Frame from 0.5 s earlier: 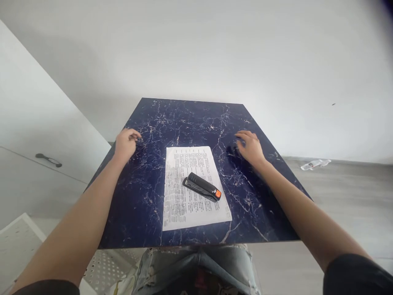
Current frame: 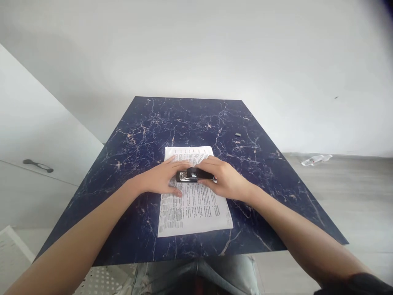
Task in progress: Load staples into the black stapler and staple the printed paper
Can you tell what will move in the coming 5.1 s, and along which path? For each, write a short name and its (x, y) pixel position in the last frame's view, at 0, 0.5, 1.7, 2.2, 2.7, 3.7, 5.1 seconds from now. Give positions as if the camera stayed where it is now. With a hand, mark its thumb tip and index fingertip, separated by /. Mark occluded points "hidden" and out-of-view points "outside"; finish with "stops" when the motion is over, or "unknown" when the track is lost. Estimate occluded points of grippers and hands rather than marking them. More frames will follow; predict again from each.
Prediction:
thin strip of staples: hidden hidden (161, 149) hidden hidden (172, 159) (180, 175)
left hand: (183, 198)/(195, 168) (184, 197)/(191, 164) (169, 153)/(162, 145) (197, 194)/(194, 171) (174, 162)/(174, 162) (176, 160)/(178, 155) (183, 177)/(184, 176)
right hand: (200, 181)/(194, 176) (217, 182)/(206, 175) (201, 181)/(201, 175) (208, 180)/(203, 181) (246, 165)/(242, 160) (173, 156)/(173, 166) (200, 182)/(197, 175)

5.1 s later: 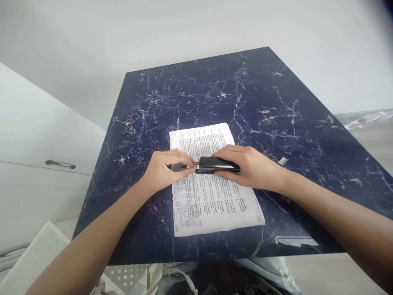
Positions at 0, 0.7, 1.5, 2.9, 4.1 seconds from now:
black stapler with orange button: (217, 166) (218, 165) (250, 131) (245, 154) (245, 156)
printed paper: (211, 176) (211, 176) (211, 176) (191, 160) (192, 160)
left hand: (194, 169)/(196, 168) (188, 171)/(194, 170) (196, 163)/(198, 156) (214, 198)/(230, 182) (218, 203)/(230, 186)
right hand: (217, 172)/(212, 164) (218, 172)/(213, 166) (245, 139)/(247, 134) (230, 146)/(252, 156) (234, 148)/(244, 162)

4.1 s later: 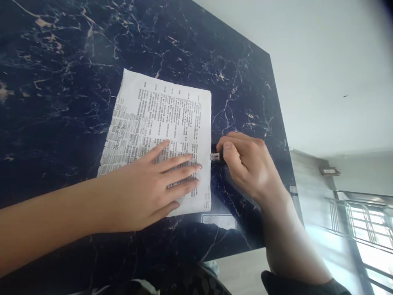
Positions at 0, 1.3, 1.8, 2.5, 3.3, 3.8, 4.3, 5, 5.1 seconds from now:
black stapler with orange button: (226, 156) (217, 156) (224, 152) (233, 147) (243, 147) (253, 150) (244, 145) (203, 146) (189, 157)
printed paper: (161, 141) (158, 149) stops
left hand: (180, 205)/(199, 185) (178, 199)/(199, 186) (179, 201)/(197, 185) (175, 195)/(194, 176) (175, 196)/(204, 183) (179, 195)/(211, 183) (182, 196)/(208, 181) (132, 85)/(171, 108) (133, 84)/(173, 105)
right hand: (223, 143)/(226, 162) (216, 146)/(225, 161) (210, 146)/(211, 155) (238, 132)/(248, 150) (239, 124)/(244, 148) (276, 162)/(257, 147) (250, 160)/(245, 148) (230, 136)/(191, 129) (213, 157)/(178, 137)

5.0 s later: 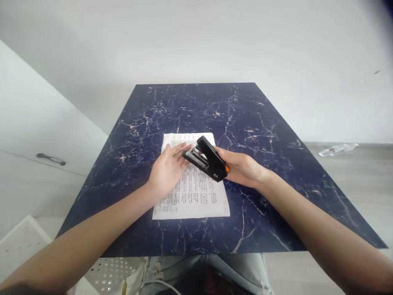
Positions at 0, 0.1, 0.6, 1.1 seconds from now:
black stapler with orange button: (207, 159) (201, 167) (193, 166) (197, 160)
thin strip of staples: hidden hidden (176, 151) (164, 160)
left hand: (171, 142)/(188, 145) (171, 141)/(188, 144) (169, 143)/(183, 143) (169, 144)/(179, 144)
right hand: (217, 150)/(200, 152) (211, 162)/(194, 158) (204, 181)/(190, 159) (213, 174)/(189, 166)

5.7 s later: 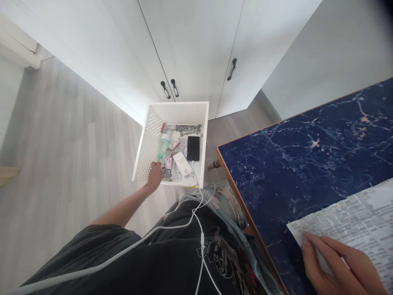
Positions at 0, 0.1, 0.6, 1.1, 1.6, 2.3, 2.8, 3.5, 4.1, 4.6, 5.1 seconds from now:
silver strip of staples: hidden hidden hidden (176, 148) outside hidden outside outside outside outside outside
left hand: (166, 171)/(162, 167) (166, 171)/(162, 166) (167, 173)/(163, 169) (174, 154)/(173, 158) outside/(341, 237) outside outside outside outside outside outside

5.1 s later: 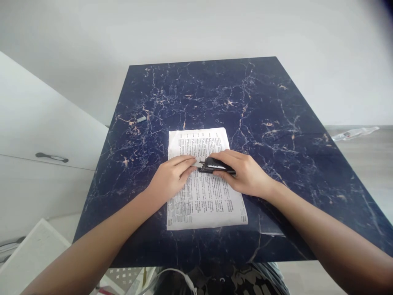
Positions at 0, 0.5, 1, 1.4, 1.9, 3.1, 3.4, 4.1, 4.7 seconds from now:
black stapler with orange button: (217, 166) (217, 166) (225, 168) (217, 191) (258, 140) (236, 166) (232, 167) (228, 158) (224, 150)
printed paper: (202, 176) (202, 176) (202, 176) (202, 176) (198, 178) (191, 168) (192, 172) stops
left hand: (194, 168)/(198, 162) (191, 169)/(201, 165) (196, 173)/(204, 165) (212, 199)/(209, 179) (188, 163)/(180, 150) (215, 198)/(227, 179) (214, 199)/(227, 181) (213, 199)/(224, 181) (180, 154)/(190, 152)
right hand: (216, 170)/(208, 160) (217, 171)/(209, 160) (223, 173)/(214, 163) (216, 200)/(203, 191) (256, 144)/(251, 135) (229, 159)/(230, 168) (229, 155)/(237, 169) (223, 161)/(229, 165) (222, 156)/(220, 139)

